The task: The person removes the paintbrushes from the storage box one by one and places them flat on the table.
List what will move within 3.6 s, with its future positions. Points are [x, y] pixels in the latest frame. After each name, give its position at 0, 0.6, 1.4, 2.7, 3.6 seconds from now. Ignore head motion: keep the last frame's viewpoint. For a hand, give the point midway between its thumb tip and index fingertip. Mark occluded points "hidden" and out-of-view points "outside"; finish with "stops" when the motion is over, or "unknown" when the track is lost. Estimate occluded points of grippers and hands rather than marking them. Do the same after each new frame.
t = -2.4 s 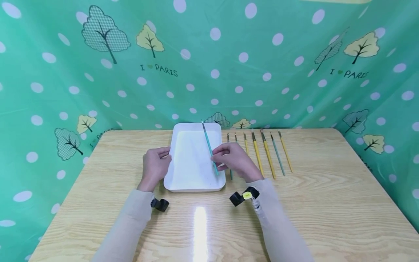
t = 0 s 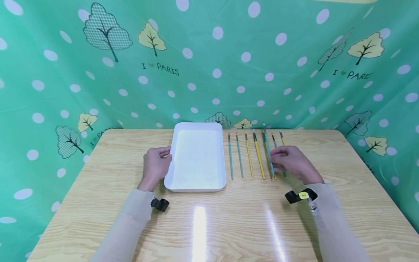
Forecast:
teal paintbrush: [269, 150] [281, 150] [295, 152] stops
right hand: [269, 157] [281, 157] [295, 159] [300, 163] [300, 164]

